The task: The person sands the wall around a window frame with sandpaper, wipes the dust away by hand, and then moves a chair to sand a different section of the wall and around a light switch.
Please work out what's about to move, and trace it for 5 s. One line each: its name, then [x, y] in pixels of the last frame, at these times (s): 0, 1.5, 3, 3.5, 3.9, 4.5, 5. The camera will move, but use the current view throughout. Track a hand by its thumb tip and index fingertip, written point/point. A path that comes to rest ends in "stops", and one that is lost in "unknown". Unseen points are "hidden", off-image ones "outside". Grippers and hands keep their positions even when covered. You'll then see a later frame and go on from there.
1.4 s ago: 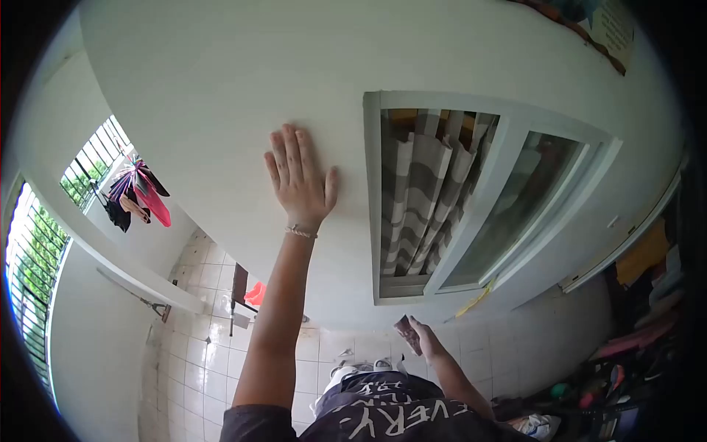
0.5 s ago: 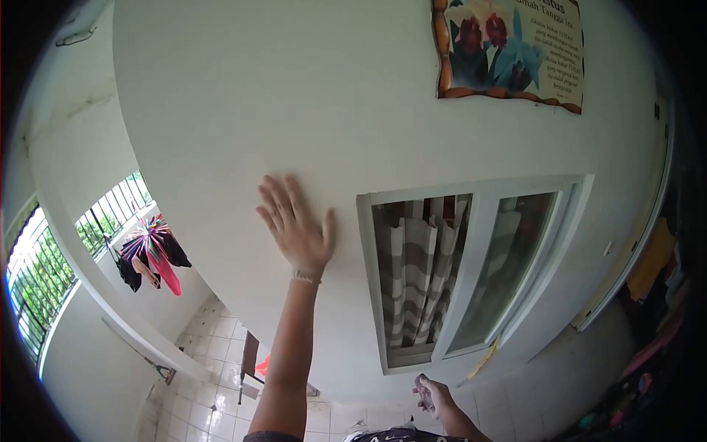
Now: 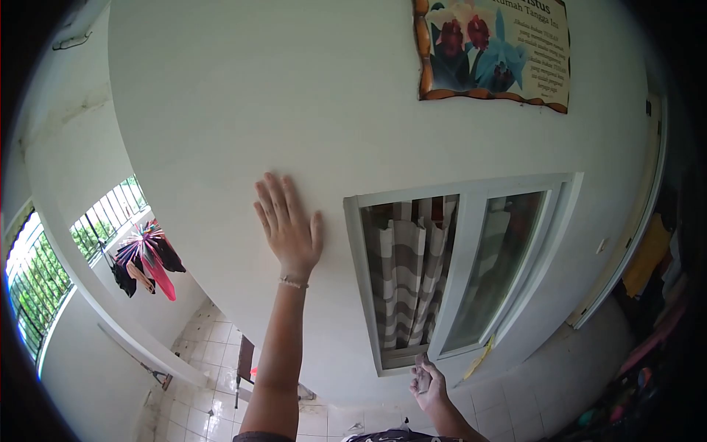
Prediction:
folded piece of sandpaper: [422, 373] [364, 206] [449, 243] [358, 209] [382, 195] [360, 199] [403, 189]
left hand: [316, 210]/[281, 177] [352, 240]/[322, 210] [350, 240]/[324, 213] stops
right hand: [425, 364]/[422, 363] [369, 213]/[366, 199] [437, 238]/[437, 222] [359, 219]/[354, 208] [377, 203]/[378, 189] [362, 204]/[357, 197] [403, 191]/[402, 178]

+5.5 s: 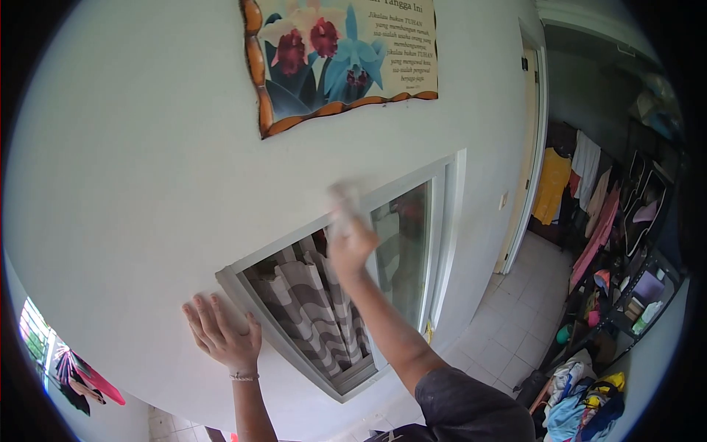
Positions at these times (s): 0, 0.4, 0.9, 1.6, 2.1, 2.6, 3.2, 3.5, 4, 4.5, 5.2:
folded piece of sandpaper: [344, 202] [304, 228] [342, 205] [429, 170] [430, 166] [449, 157] [448, 152] [435, 160] [444, 154] [445, 150] [431, 155]
left hand: [240, 312]/[210, 295] [242, 311]/[209, 296] [243, 312]/[210, 296] [243, 311]/[209, 297] [248, 311]/[212, 294] [278, 279]/[302, 252] [285, 251]/[319, 221] [283, 245]/[321, 221] [281, 245]/[319, 222] [283, 239]/[324, 215] [287, 235]/[323, 217]
right hand: [336, 209]/[339, 190] [311, 228]/[303, 215] [348, 213]/[352, 189] [412, 179]/[426, 160] [413, 175]/[423, 158] [436, 166]/[441, 151] [440, 159]/[451, 145] [426, 168]/[432, 153] [436, 160]/[441, 150] [440, 160]/[442, 143] [432, 164]/[437, 144]

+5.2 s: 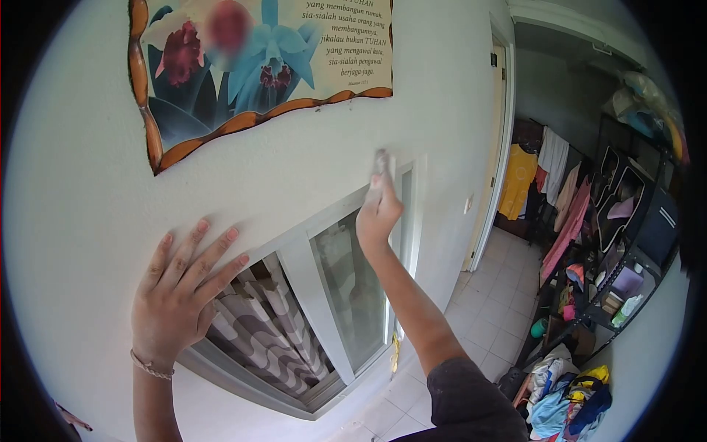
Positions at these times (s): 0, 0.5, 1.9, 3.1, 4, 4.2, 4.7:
folded piece of sandpaper: [383, 166] [403, 160] [417, 133] [94, 421] hidden hidden hidden
left hand: [208, 280]/[245, 259] [197, 286]/[243, 263] [200, 292]/[246, 255] unknown
right hand: [384, 177]/[391, 153] [399, 171]/[404, 155] [406, 141]/[411, 124] unknown

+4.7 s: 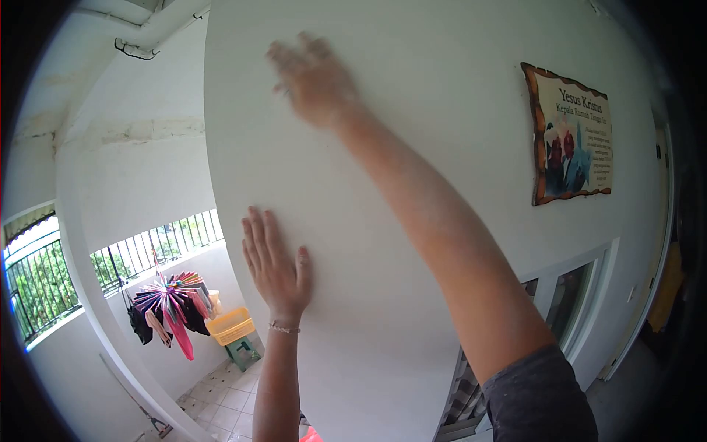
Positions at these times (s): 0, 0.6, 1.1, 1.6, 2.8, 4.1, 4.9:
folded piece of sandpaper: [284, 71] [361, 39] [243, 147] [391, 25] [243, 129] [337, 230] [345, 203]
left hand: [299, 243]/[261, 212] [268, 275]/[238, 249] [265, 274]/[236, 247] [238, 265]/[226, 232] [323, 281]/[276, 256] [317, 269]/[265, 255] [315, 282]/[264, 262]
right hand: [277, 85]/[271, 52] [351, 45]/[357, 13] [245, 166]/[225, 135] [389, 31]/[386, 4] [245, 144]/[228, 120] [351, 243]/[313, 222] [364, 210]/[327, 195]

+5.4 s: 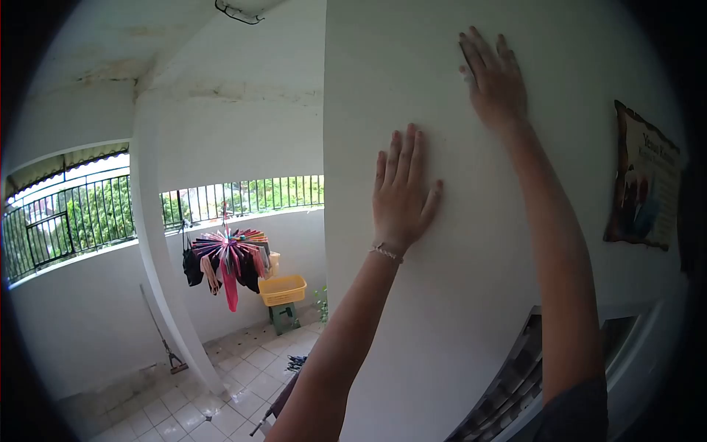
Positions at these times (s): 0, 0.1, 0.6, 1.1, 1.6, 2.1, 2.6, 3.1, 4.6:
folded piece of sandpaper: [470, 60] [425, 52] [440, 70] [393, 126] [316, 145] [310, 111] [305, 78] [305, 70] [509, 82]
left hand: [440, 181]/[420, 133] [430, 190]/[408, 146] [383, 269]/[384, 234] [377, 274]/[380, 240] [376, 280]/[379, 247] [374, 282]/[378, 249] [372, 282]/[372, 248] [369, 279]/[362, 245] [417, 245]/[383, 211]
right hand: [465, 66]/[463, 36] [424, 62]/[418, 33] [431, 72]/[419, 46] [392, 141]/[373, 115] [319, 160]/[302, 141] [305, 120]/[302, 96] [301, 91]/[300, 66] [301, 81]/[298, 55] [502, 93]/[504, 65]

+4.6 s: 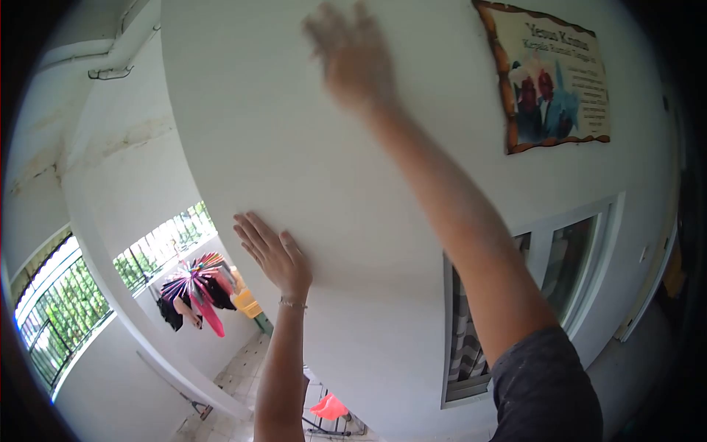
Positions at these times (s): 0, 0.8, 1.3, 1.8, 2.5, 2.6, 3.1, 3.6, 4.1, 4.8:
folded piece of sandpaper: [321, 39] [414, 28] [432, 142] [470, 176] [454, 98] [466, 146] [432, 36] [425, 12] [463, 138] [453, 137]
left hand: [283, 232]/[248, 212] [316, 188]/[289, 153] stops
right hand: [316, 54]/[309, 25] [410, 45]/[413, 10] [444, 163]/[437, 132] [472, 206]/[469, 176] [466, 133]/[452, 93] [476, 177]/[464, 137] [448, 65]/[424, 28] [440, 40]/[416, 4] [475, 175]/[459, 134] [469, 166]/[447, 132]

